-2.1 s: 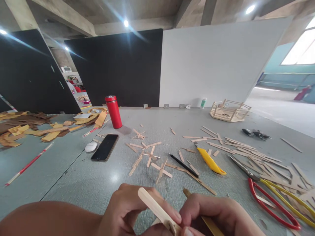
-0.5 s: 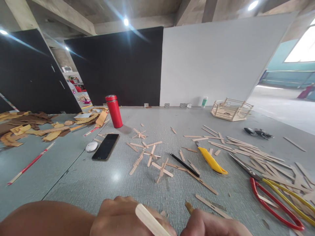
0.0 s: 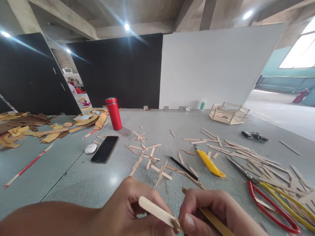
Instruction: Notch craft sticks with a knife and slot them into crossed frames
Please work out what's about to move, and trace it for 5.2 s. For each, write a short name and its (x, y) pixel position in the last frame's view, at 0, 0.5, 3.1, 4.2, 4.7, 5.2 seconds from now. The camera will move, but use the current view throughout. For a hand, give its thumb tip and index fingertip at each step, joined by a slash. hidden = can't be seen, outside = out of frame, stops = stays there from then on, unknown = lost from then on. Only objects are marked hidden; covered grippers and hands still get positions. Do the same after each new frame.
notched craft stick: (173, 223) (177, 194) (151, 204) (164, 209) (168, 213) (167, 212)
slim gold utility knife: hidden (221, 212) (231, 195) stops
plain craft stick: hidden hidden hidden hidden (218, 140) (168, 228)
notched craft stick: hidden hidden (149, 234) (147, 234) (127, 193) (127, 193)
left hand: (175, 234)/outside outside (145, 190)/(151, 190) (160, 224)/(163, 218) (149, 215)/(165, 211) (155, 214)/(165, 207)

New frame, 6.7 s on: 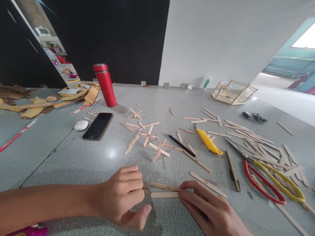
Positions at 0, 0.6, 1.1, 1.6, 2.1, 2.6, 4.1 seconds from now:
notched craft stick: (166, 187) (170, 187) (171, 187) (170, 191) (170, 188) (169, 201) (171, 191)
plain craft stick: (166, 195) (170, 195) (170, 195) (169, 195) (169, 196) (167, 208) (171, 197)
left hand: (149, 200)/(133, 209) (158, 210)/(165, 193) (156, 194)/(160, 187) (158, 193)/(163, 189) (153, 181)/(155, 189) (156, 201)/(161, 198) (156, 214)/(166, 202)
right hand: (188, 201)/(177, 199) (191, 200)/(180, 199) (190, 199)/(180, 201) (188, 200)/(174, 195) (190, 207)/(178, 209) unknown

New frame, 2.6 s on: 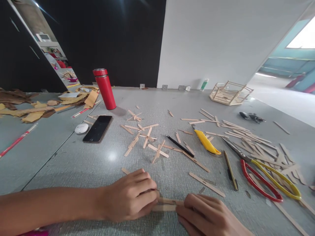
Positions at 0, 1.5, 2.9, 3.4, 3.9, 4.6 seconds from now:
notched craft stick: (168, 201) (170, 192) stops
plain craft stick: (166, 208) (170, 198) stops
left hand: (155, 201)/(161, 198) (156, 214)/(165, 202) (154, 213)/(167, 203) (155, 211)/(167, 202) (154, 211)/(168, 201) (154, 214)/(168, 203)

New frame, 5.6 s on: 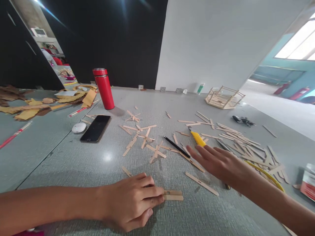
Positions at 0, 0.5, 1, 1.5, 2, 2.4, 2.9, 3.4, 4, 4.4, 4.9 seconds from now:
black pen: (177, 147) (196, 154) (209, 194) (205, 197) (204, 197) (204, 197) (203, 197) (203, 197) (203, 199) stops
notched craft stick: (192, 163) (181, 174) (180, 170) stops
left hand: (152, 213)/(167, 201) (153, 214)/(165, 200) (153, 219)/(163, 201) (153, 217)/(161, 201) stops
right hand: (209, 153)/(188, 150) (188, 144)/(186, 149) (174, 191)/(183, 199) (169, 187)/(178, 203) (168, 188)/(183, 206) (169, 189)/(183, 206) (168, 190)/(183, 206) (168, 189)/(183, 205) (171, 185)/(187, 203) stops

